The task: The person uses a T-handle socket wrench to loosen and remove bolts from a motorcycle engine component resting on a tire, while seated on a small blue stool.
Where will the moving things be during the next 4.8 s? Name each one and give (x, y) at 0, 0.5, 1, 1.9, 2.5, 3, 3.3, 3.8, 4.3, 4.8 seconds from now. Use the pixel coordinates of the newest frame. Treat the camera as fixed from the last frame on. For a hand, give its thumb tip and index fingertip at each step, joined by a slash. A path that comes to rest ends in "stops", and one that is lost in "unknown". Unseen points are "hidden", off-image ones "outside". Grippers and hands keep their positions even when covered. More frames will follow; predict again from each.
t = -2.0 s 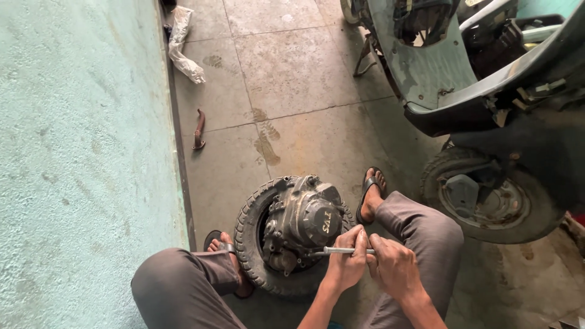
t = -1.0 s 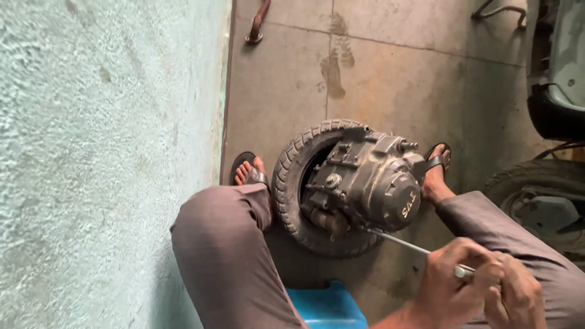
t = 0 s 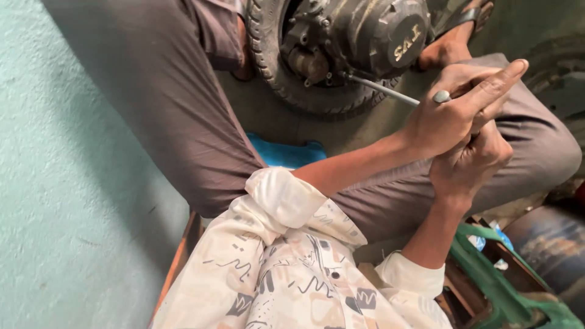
metal T-handle socket wrench: (407, 99) (409, 116) (498, 114) (458, 105) (423, 129) (423, 132) (425, 134) (457, 150) (551, 92) (566, 70)
left hand: (506, 85)/(516, 96) (533, 94)/(529, 85) (337, 38)/(328, 27) (408, 107)/(431, 101) (449, 190)/(476, 165) (452, 200)/(471, 178) (454, 197)/(474, 175) (429, 188)/(443, 167) (370, 56)/(387, 50) (358, 59)/(352, 46)
right hand: (460, 116)/(462, 128) (443, 136)/(441, 146) outside/(547, 141) (494, 77)/(480, 83) (413, 91)/(405, 102) (413, 85)/(403, 97) (417, 87)/(407, 98) (492, 113)/(476, 110) (578, 97)/(541, 98) (561, 47)/(530, 55)

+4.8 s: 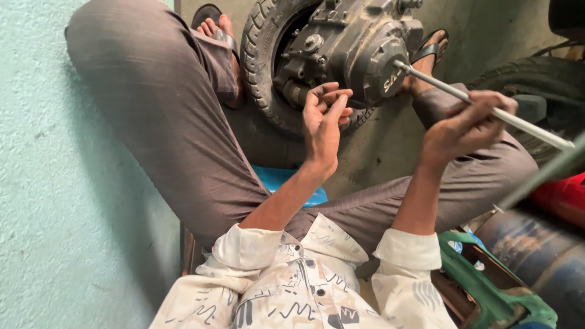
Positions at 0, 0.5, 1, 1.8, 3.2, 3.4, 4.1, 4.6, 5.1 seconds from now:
metal T-handle socket wrench: (498, 113) (502, 108) (424, 183) (409, 148) (396, 130) (394, 123) (385, 119) (353, 125) (342, 116)
left hand: (342, 98)/(336, 87) (342, 100)/(339, 94) (371, 127)/(380, 130) (359, 115)/(371, 117) (351, 102)/(361, 99) (351, 100)/(361, 98) (344, 104)/(351, 103) (320, 111)/(321, 114) (335, 109)/(329, 103)
right hand: (493, 97)/(472, 100) (501, 89)/(482, 98) (462, 212)/(457, 223) (425, 168)/(416, 158) (411, 151)/(395, 135) (427, 142)/(397, 129) (394, 138)/(393, 127) (366, 92)/(374, 77) (341, 183)/(355, 165)

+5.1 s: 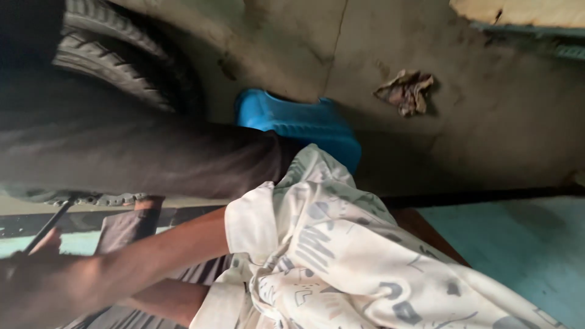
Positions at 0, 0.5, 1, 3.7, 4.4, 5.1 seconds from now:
metal T-handle socket wrench: (44, 230) hidden hidden (62, 82) (22, 86) outside
dirty cloth rag: (407, 92) (407, 92) (456, 172) hidden hidden hidden
left hand: (86, 173)/(82, 172) (135, 154)/(125, 150) (202, 158)/(198, 147) (58, 95)/(61, 93) (13, 93)/(27, 95) (14, 91)/(29, 91)
right hand: (169, 212)/(138, 207) (414, 59)/(438, 48) (456, 111)/(454, 101) unknown

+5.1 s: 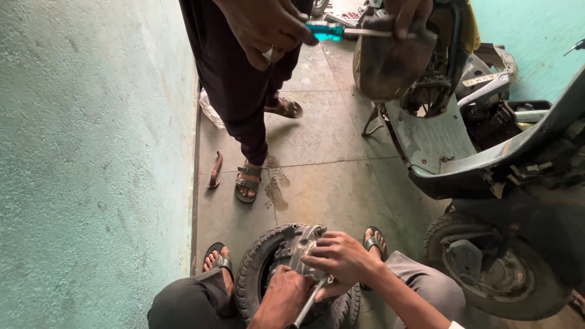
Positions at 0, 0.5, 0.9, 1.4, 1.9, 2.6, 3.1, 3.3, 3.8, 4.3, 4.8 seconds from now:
metal T-handle socket wrench: (314, 294) (306, 266) (331, 279) (333, 280) (312, 286) (338, 290) (342, 288) (345, 282) (356, 281) (332, 294) (321, 284)
left hand: (313, 287)/(311, 289) (310, 280)/(308, 279) (318, 287)/(318, 285) (330, 279)/(328, 282) (326, 289)/(321, 281) (349, 320)/(340, 283) (352, 311)/(345, 277) (351, 308)/(342, 272) (369, 328)/(320, 286) (332, 300)/(328, 285) (325, 293)/(317, 275)
right hand: (315, 298)/(306, 259) (305, 274)/(323, 264) (342, 285)/(327, 277) (318, 271)/(323, 280) (328, 302)/(319, 292) (362, 303)/(337, 295) (357, 297)/(337, 292) (341, 285)/(346, 279) (359, 269)/(365, 273) (359, 310)/(329, 300) (344, 296)/(316, 292)

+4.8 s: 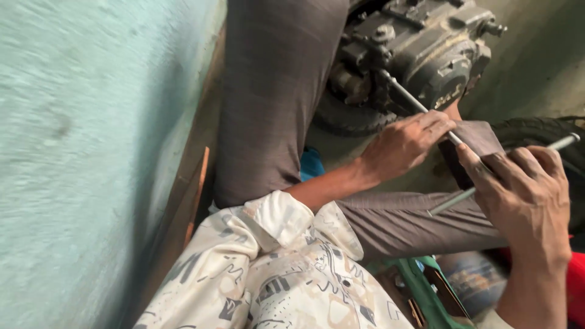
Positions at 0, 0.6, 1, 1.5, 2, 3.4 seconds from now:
metal T-handle socket wrench: (452, 137) (454, 134) (440, 120) (458, 119) (461, 132) (448, 119)
left hand: (428, 140)/(451, 121) (439, 142)/(461, 122) (444, 153)/(458, 108) (478, 188)/(462, 201) (474, 182)/(455, 198) (465, 186)/(481, 127)
right hand: (479, 179)/(460, 146) (485, 165)/(456, 134) (469, 148)/(452, 122) (487, 140)/(485, 114) (485, 159)/(483, 113) (494, 121)/(532, 122)

